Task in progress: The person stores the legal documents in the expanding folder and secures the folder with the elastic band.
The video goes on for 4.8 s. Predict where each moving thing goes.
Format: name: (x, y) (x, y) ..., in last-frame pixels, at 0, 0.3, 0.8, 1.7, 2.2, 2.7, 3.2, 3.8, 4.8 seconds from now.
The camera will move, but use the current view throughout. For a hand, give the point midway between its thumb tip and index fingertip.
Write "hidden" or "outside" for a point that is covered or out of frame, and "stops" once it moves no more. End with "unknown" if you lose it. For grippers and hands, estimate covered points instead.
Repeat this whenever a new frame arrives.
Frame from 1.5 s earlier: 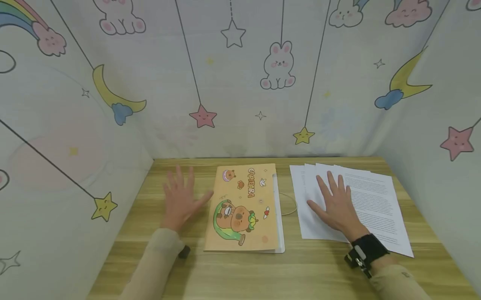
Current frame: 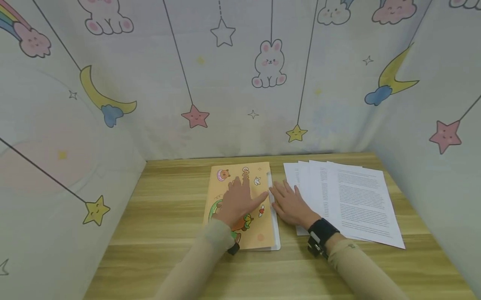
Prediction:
left hand: (252, 182) (254, 188) (258, 193) (263, 195) (256, 191) (247, 181) (238, 173) (228, 170) (227, 169)
right hand: (267, 194) (267, 197) (267, 198) (266, 199) (266, 199) (266, 198) (267, 198) (268, 198) (322, 184)

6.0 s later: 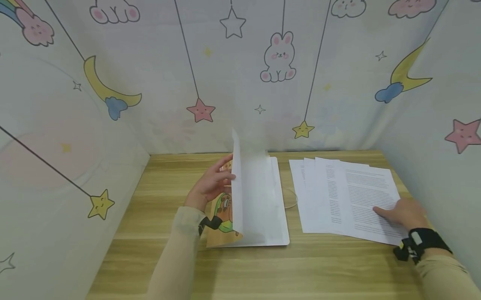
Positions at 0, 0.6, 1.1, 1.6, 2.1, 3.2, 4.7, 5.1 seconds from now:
white printed document sheet: (368, 200) (372, 201) (373, 200) (373, 200) (372, 200) (376, 203) (344, 176) (333, 169)
right hand: (382, 210) (384, 211) (384, 209) (385, 209) (384, 208) (397, 202) (364, 176) (350, 168)

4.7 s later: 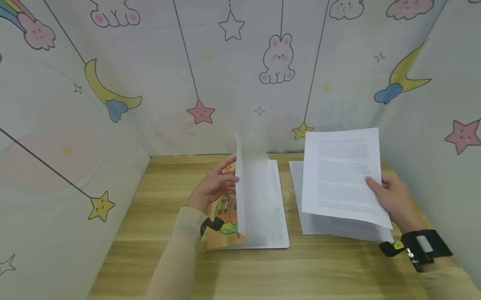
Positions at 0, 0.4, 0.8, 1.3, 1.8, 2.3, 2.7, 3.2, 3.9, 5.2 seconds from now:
white printed document sheet: (343, 177) (332, 170) (315, 169) (296, 174) (289, 180) (283, 182) (277, 182) (271, 182) (268, 183) (263, 184)
right hand: (364, 177) (350, 169) (334, 165) (313, 167) (305, 170) (299, 169) (291, 170) (284, 173) (279, 175) (273, 169)

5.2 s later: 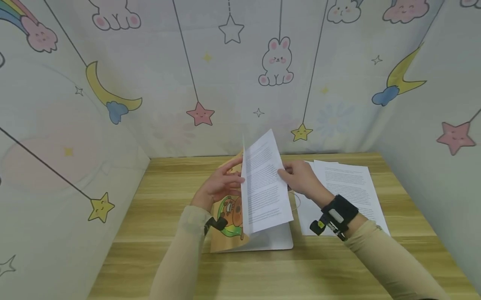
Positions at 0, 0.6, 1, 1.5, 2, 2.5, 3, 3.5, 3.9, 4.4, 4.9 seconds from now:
right hand: (273, 170) (265, 176) (260, 179) (255, 183) (255, 184) (256, 182) (270, 173) (296, 172) (318, 179) (347, 190) (360, 197)

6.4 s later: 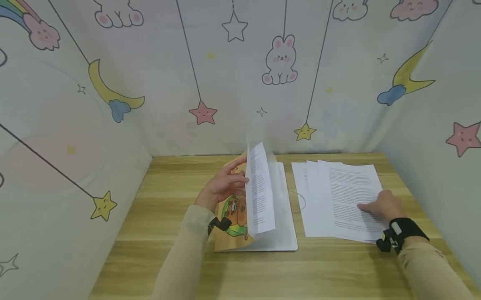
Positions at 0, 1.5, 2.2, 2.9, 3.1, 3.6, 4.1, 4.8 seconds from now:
white printed document sheet: (354, 201) (353, 202) (355, 202) (356, 200) (357, 199) (355, 195) (351, 188) (334, 175)
right hand: (366, 202) (367, 201) (372, 201) (378, 200) (378, 199) (380, 198) (375, 191) (352, 175)

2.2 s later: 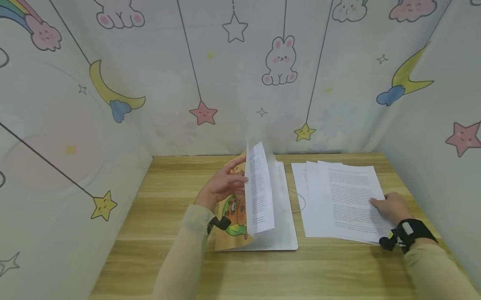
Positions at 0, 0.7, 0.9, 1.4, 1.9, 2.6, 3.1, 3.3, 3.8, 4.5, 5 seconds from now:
white printed document sheet: (355, 202) (356, 200) (357, 199) (355, 195) (351, 188) (333, 175) (323, 171) (321, 170) (320, 167) (325, 160) (315, 165)
right hand: (372, 201) (377, 200) (377, 199) (379, 198) (374, 191) (352, 175) (342, 170) (340, 170) (340, 168) (345, 163) (337, 165)

